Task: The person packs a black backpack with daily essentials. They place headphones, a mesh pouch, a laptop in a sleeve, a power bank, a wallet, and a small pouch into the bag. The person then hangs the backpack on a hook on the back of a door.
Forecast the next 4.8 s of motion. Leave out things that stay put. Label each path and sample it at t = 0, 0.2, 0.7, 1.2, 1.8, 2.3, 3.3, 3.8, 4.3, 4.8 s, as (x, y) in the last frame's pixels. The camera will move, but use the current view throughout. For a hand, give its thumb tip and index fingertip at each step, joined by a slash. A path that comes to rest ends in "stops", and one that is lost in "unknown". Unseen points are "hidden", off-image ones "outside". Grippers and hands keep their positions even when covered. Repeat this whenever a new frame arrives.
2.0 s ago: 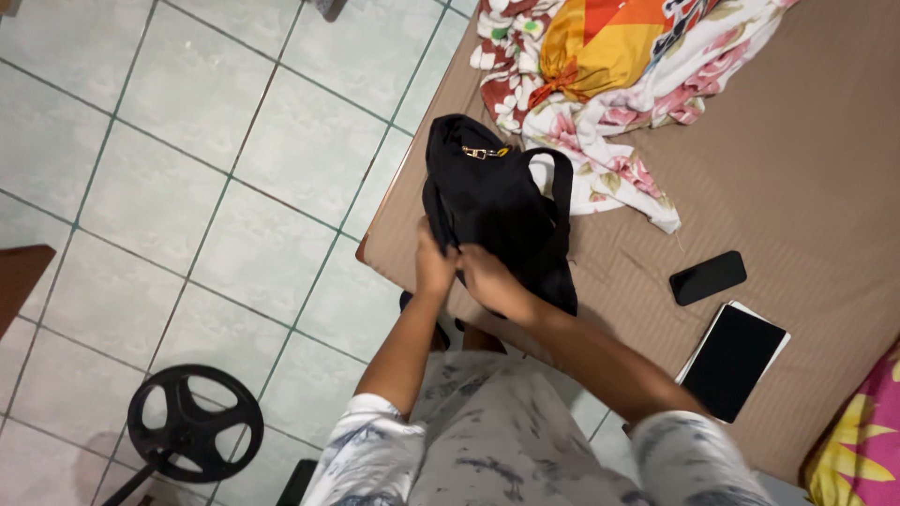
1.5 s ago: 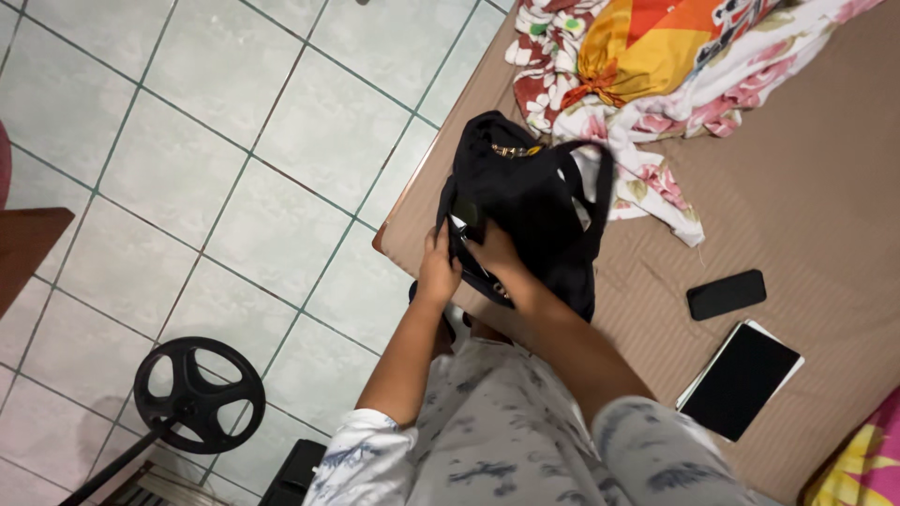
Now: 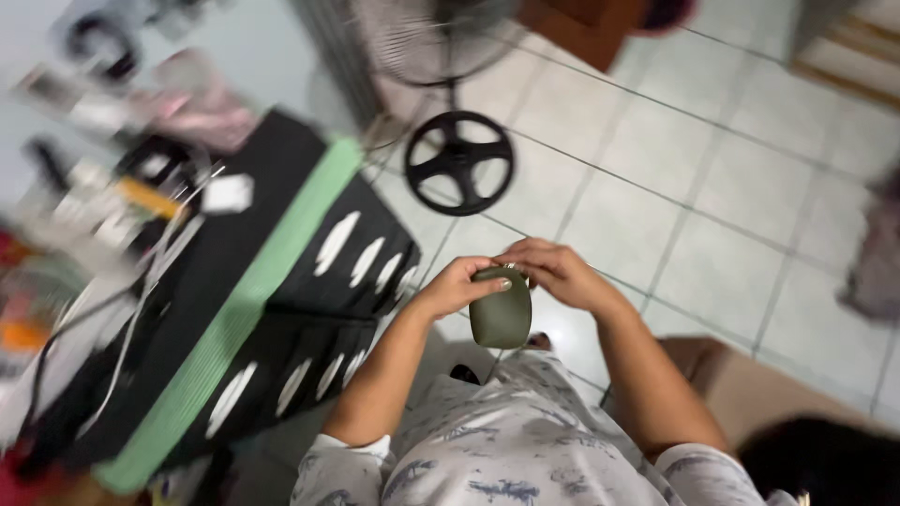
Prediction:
small olive green pouch: (501, 308) (431, 281) (299, 196) (237, 246) (382, 229) (391, 240) (330, 201) hidden hidden hidden
black drawer with white handle: (335, 246) (335, 246) (351, 247) (362, 248) (395, 269) (391, 267) (376, 255) (353, 234) stops
left hand: (506, 284)/(512, 277) (432, 252)/(439, 253) (261, 185)/(270, 181) (203, 230)/(208, 222) (368, 229)/(363, 210) (376, 241)/(382, 233) (284, 218)/(274, 187) (261, 206)/(282, 184) (498, 294)/(517, 259) (736, 504)/(757, 490)
right hand: (523, 269)/(503, 262) (433, 238)/(435, 237) (353, 237)/(354, 235) (357, 234)/(363, 246) (423, 274)/(427, 285) (417, 274)/(423, 285) (381, 264)/(401, 267) (322, 236)/(333, 233) (504, 316)/(516, 308) outside

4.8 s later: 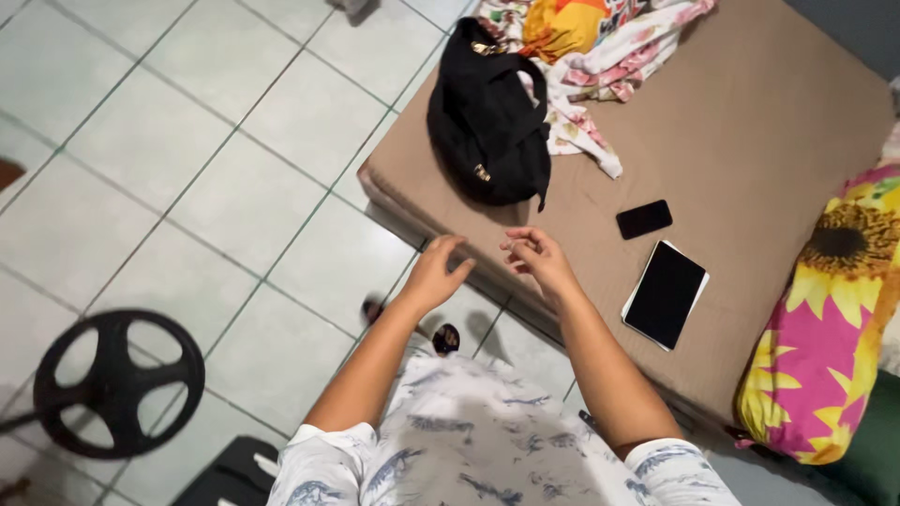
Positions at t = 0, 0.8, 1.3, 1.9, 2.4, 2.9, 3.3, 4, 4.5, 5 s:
black backpack: (488, 119) (490, 151) (486, 126) (487, 113) stops
black smartphone: hidden hidden (482, 103) (472, 97) (300, 341) outside outside outside hidden hidden
left hand: (471, 262)/(463, 237) (444, 169)/(446, 156) (451, 164)/(443, 152) (434, 141)/(444, 132) (295, 349)/(288, 318) outside outside outside (432, 378)/(419, 350) (474, 182)/(475, 173)
right hand: (515, 244)/(511, 234) (446, 183)/(449, 178) (489, 142)/(494, 123) (492, 121)/(476, 123) (327, 320)/(305, 299) outside outside outside (480, 336)/(482, 312) (494, 202)/(484, 204)

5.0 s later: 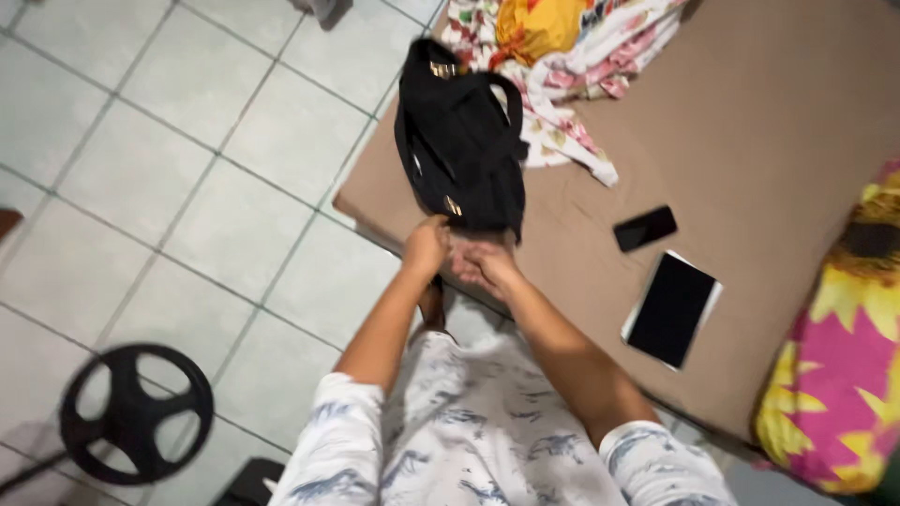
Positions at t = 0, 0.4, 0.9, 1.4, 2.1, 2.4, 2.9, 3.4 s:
black backpack: (458, 141) (461, 141) (461, 143) (457, 130) (181, 147) outside outside outside
left hand: (443, 233)/(445, 221) (455, 210)/(453, 210) (398, 102)/(394, 102) (448, 175)/(448, 179) (15, 71)/outside outside outside outside
right hand: (469, 249)/(460, 249) (466, 213)/(452, 226) (461, 243)/(451, 250) (481, 123)/(478, 116) (76, 70)/(55, 49) outside outside outside

